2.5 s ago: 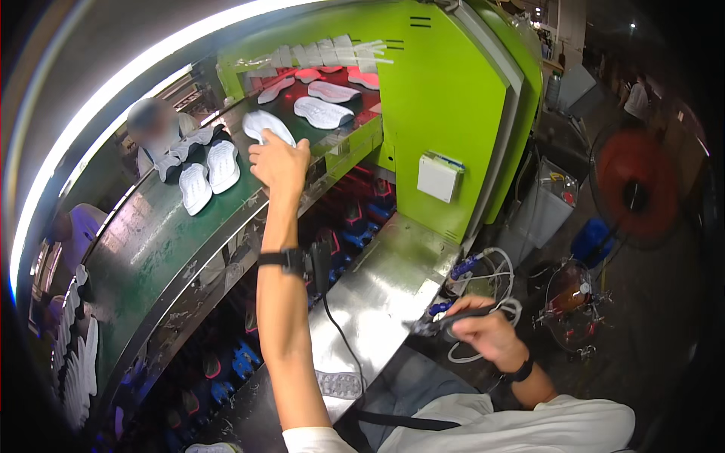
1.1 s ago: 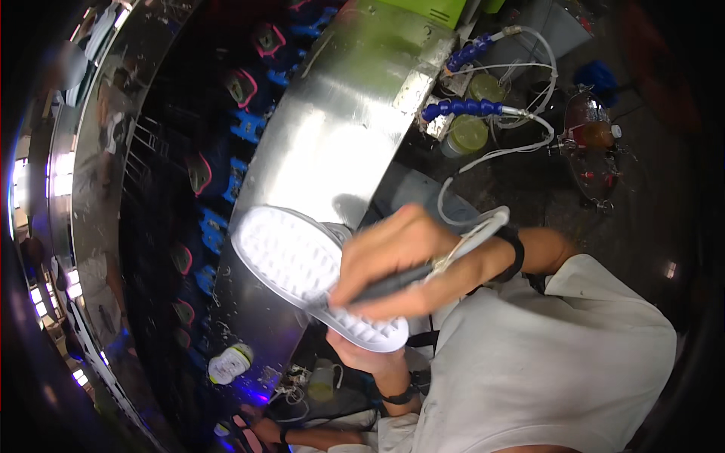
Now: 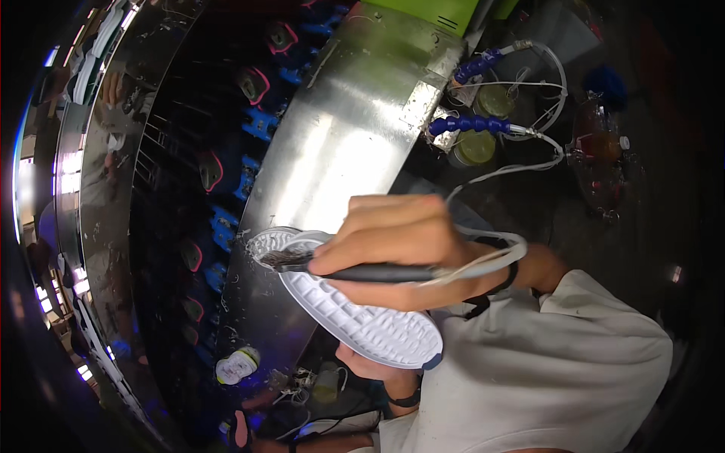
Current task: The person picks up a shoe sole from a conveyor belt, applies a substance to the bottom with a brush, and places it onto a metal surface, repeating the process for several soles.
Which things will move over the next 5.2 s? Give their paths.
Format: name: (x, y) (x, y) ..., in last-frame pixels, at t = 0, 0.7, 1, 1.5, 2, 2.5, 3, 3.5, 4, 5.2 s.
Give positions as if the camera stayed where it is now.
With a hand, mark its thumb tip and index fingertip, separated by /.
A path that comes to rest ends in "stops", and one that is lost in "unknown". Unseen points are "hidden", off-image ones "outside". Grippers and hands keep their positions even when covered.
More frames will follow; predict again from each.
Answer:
black glue brush with hose: (357, 271) (457, 367) (422, 360) (357, 189) (479, 144) (473, 195) (329, 318) (400, 311) (420, 328) (437, 300)
white shoe sole: (357, 306) (367, 232) (374, 237) (299, 244) hidden hidden hidden hidden hidden hidden
white shoe sole: (88, 55) (88, 55) (88, 55) (88, 55) (103, 5) (297, 178) (354, 322) (315, 266) (211, 311) (358, 244)
left hand: (336, 341)/(338, 297) (271, 283)/(343, 213) (304, 315)/(298, 300) (256, 302)/(287, 213) outside/(107, 17) (350, 212)/(318, 192) (347, 352)/(355, 319) (299, 299)/(323, 247) (232, 342)/(237, 286) (269, 411)/(260, 408)
right hand: (357, 288)/(340, 271) (453, 374)/(440, 378) (421, 368)/(401, 365) (358, 224)/(341, 200) (482, 174)/(469, 139) (477, 220)/(469, 194) (335, 337)/(321, 331) (395, 340)/(372, 330) (424, 353)/(399, 351) (420, 323)/(401, 324)

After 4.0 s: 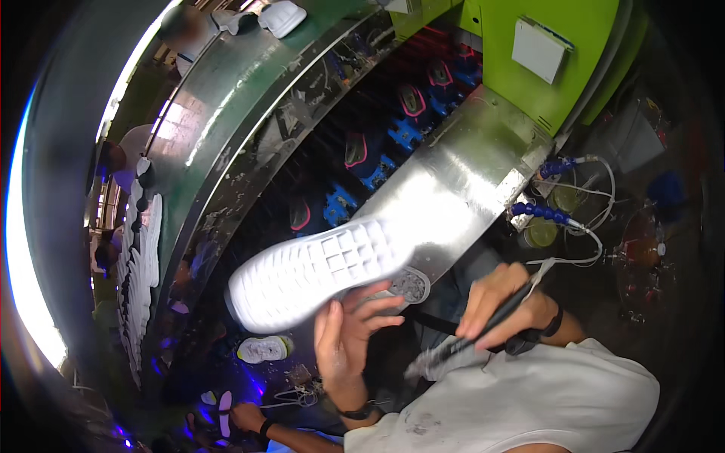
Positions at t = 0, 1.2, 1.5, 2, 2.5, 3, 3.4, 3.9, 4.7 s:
black glue brush with hose: (481, 326) (497, 312) (439, 384) (478, 240) (542, 214) (527, 213) (537, 212) (532, 237) (426, 344)
white shoe sole: (317, 272) (413, 288) (443, 267) (424, 255) (342, 6) outside stops
white shoe sole: (282, 17) (282, 17) (282, 17) (282, 17) (282, 17) (282, 17) outside (330, 83) (380, 314)
left hand: (319, 305)/(341, 264) (265, 401)/(257, 394) (254, 404)/(247, 395) (362, 276)/(398, 233) (294, 44)/(293, 16) outside outside (393, 153)/(303, 128) (374, 354)/(391, 325)
right hand: (476, 350)/(464, 337) (479, 329)/(468, 322) (430, 393)/(416, 383) (444, 283)/(440, 264) (534, 231)/(528, 208) (531, 217)/(523, 205) (536, 220)/(529, 208) (532, 245)/(528, 227) (421, 364)/(411, 352)

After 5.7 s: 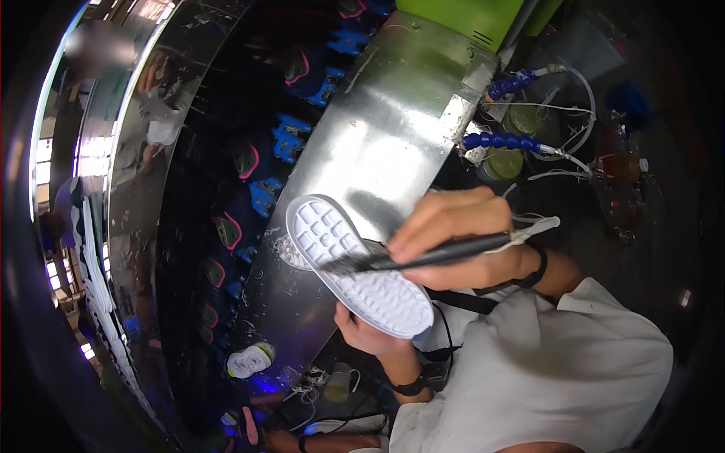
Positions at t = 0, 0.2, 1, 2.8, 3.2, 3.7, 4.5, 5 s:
black glue brush with hose: (425, 255) (371, 305) (466, 306) (425, 266) (457, 232) (431, 258) (478, 297) (444, 248)
white shoe sole: (357, 266) (362, 274) (385, 255) hidden hidden hidden hidden hidden
white shoe sole: hidden hidden hidden (115, 248) (125, 156) (380, 289) (422, 219) (355, 266)
left hand: (333, 311)/(341, 264) (358, 316)/(357, 289) (295, 301)/(350, 239) (117, 294)/(104, 295) (119, 232)/(90, 247) (385, 327)/(390, 287) (357, 255)/(402, 225) (324, 314)/(333, 262)
right hand: (406, 267)/(394, 250) (357, 288)/(343, 279) (452, 322)/(437, 317) (427, 290)/(419, 273) (472, 243)/(464, 223) (424, 267)/(415, 249) (458, 327)/(445, 316) (440, 269)/(434, 248)

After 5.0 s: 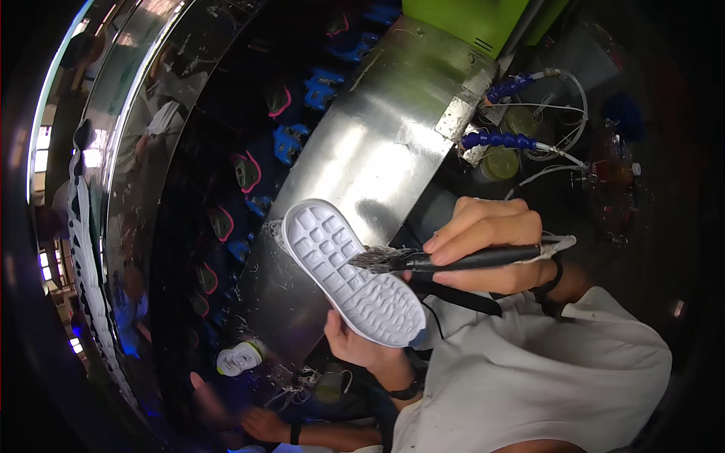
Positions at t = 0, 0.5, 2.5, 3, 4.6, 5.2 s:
black glue brush with hose: (447, 259) (405, 320) (425, 275) (432, 247) (449, 284) (418, 368)
white shoe sole: hidden hidden (70, 209) (230, 292) (367, 285) (357, 282)
left hand: (321, 319)/(332, 267) (264, 407)/(263, 407) (97, 207)/(82, 215) (293, 325)/(270, 278) (318, 325)/(341, 270) (272, 269)/(297, 218)
right hand: (442, 279)/(439, 259) (397, 329)/(384, 316) (422, 297)/(404, 276) (431, 264)/(422, 245) (437, 292)/(434, 276) (409, 368)/(396, 365)

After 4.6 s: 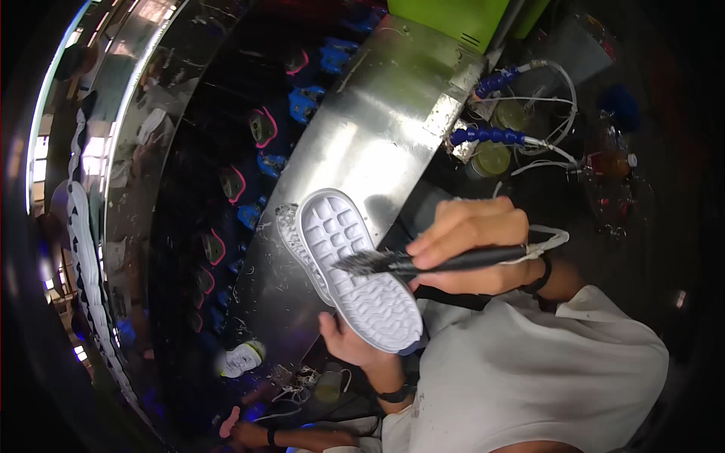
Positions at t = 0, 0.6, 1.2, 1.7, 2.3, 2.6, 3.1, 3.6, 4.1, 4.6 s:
black glue brush with hose: (436, 259) (411, 349) (477, 276) (430, 253) (441, 339) (462, 238) (447, 258) (438, 261) (429, 263) (407, 247)
white shoe sole: (360, 270) (349, 271) (387, 248) (357, 246) (211, 106) outside stops
left hand: (314, 312)/(337, 258) (269, 258)/(294, 209) (283, 289)/(365, 226) (280, 323)/(316, 237) (121, 190)/(158, 76) (69, 139)/(73, 83) unknown
right hand: (426, 269)/(420, 251) (402, 349)/(388, 345) (462, 315)/(452, 308) (426, 279)/(417, 254) (434, 362)/(421, 353) (463, 256)/(458, 236) (437, 274)/(431, 258) (452, 256)/(450, 241) (429, 266)/(425, 257) (402, 262)/(401, 248)

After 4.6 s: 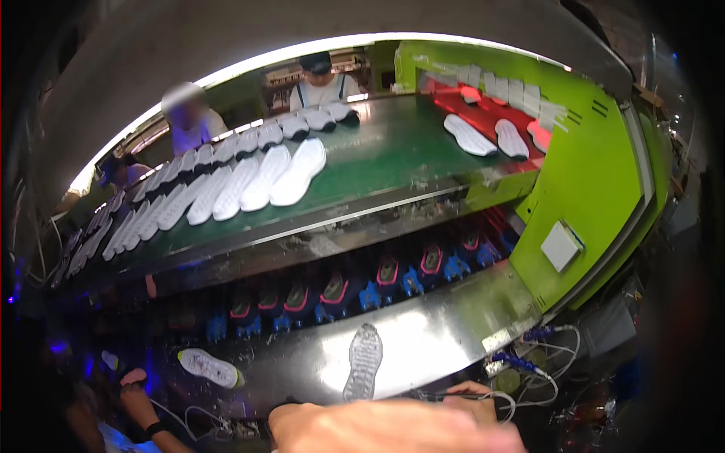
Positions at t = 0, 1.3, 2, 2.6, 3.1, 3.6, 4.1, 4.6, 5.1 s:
black glue brush with hose: (453, 395) (427, 384) (429, 420) (411, 389) (364, 438) (402, 452) (388, 433) (364, 442) (435, 413)
white shoe sole: (298, 172) (394, 415) (425, 387) (361, 393) (364, 381) (397, 384) (403, 377) (363, 372) (414, 216)
left hand: (351, 435)/(340, 406) (372, 429)/(407, 431) (391, 393)/(404, 390) (331, 412)/(361, 389) (323, 405)/(365, 386) (338, 384)/(391, 378) (315, 394)/(376, 383) (308, 375)/(363, 360) (367, 232)/(406, 210)
right hand: (445, 402)/(448, 395) (416, 387)/(419, 373) (416, 431)/(413, 422) (401, 394)/(405, 378) (361, 442)/(356, 430) outside/(393, 452) (380, 444)/(378, 431) (360, 447)/(354, 435) (435, 419)/(440, 408)

